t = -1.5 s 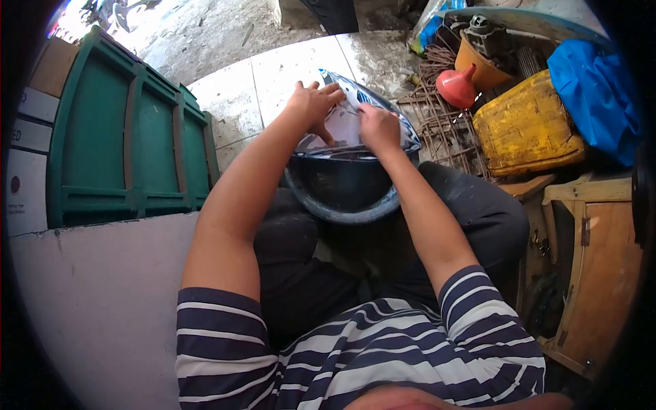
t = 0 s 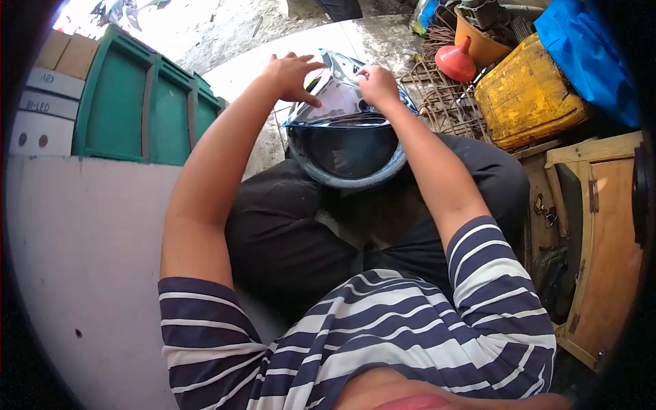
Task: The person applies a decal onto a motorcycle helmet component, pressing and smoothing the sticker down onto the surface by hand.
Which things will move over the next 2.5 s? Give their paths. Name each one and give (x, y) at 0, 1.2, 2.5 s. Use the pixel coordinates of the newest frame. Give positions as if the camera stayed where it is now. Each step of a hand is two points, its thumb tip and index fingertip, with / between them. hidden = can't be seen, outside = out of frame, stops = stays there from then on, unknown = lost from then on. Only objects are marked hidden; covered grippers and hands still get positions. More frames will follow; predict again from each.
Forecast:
left hand: (315, 107)/(324, 65) (330, 78)/(336, 66) (336, 89)/(338, 65)

